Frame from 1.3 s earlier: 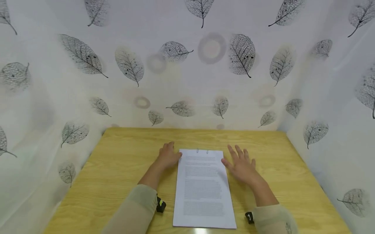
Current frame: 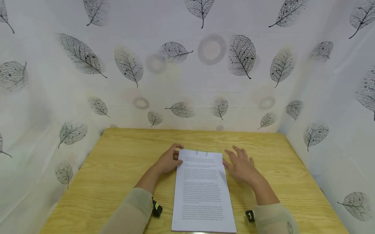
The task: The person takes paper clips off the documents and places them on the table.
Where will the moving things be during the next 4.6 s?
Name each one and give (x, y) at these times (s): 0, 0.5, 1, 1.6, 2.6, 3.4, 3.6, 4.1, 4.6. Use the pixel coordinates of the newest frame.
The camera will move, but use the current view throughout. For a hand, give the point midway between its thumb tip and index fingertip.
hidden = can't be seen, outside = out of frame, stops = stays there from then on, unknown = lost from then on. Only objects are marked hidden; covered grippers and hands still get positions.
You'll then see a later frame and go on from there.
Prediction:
right hand: (224, 156) (218, 150) (211, 148) (205, 152) (207, 153) (213, 148) (218, 146) (236, 155) (248, 159)

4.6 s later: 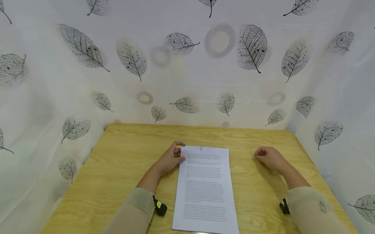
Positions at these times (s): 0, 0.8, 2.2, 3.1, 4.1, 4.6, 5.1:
right hand: (255, 157) (256, 157) (257, 152) (253, 137) (204, 144) (199, 148) (200, 148)

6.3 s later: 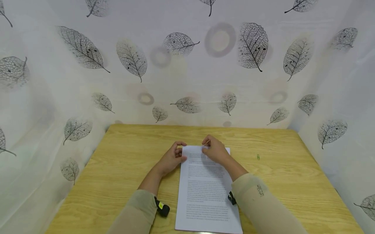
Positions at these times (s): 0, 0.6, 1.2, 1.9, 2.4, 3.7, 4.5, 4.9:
purple paper clip: (203, 147) (204, 145) (208, 143) (216, 138) (222, 138) (260, 145) (264, 153) (264, 153)
right hand: (203, 148) (204, 147) (208, 142) (216, 137) (222, 136) (259, 143) (265, 154) (265, 154)

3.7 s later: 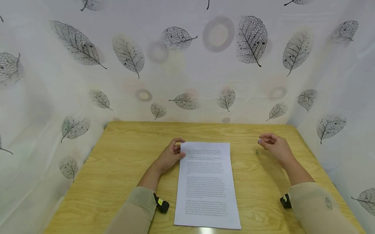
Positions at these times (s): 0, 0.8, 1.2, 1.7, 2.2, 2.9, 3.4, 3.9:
purple paper clip: (259, 141) (263, 149) (262, 149) (263, 150) (263, 150) (263, 151) (263, 151) hidden
right hand: (258, 139) (264, 150) (264, 150) (263, 150) (263, 150) (274, 141) (262, 141) (243, 148)

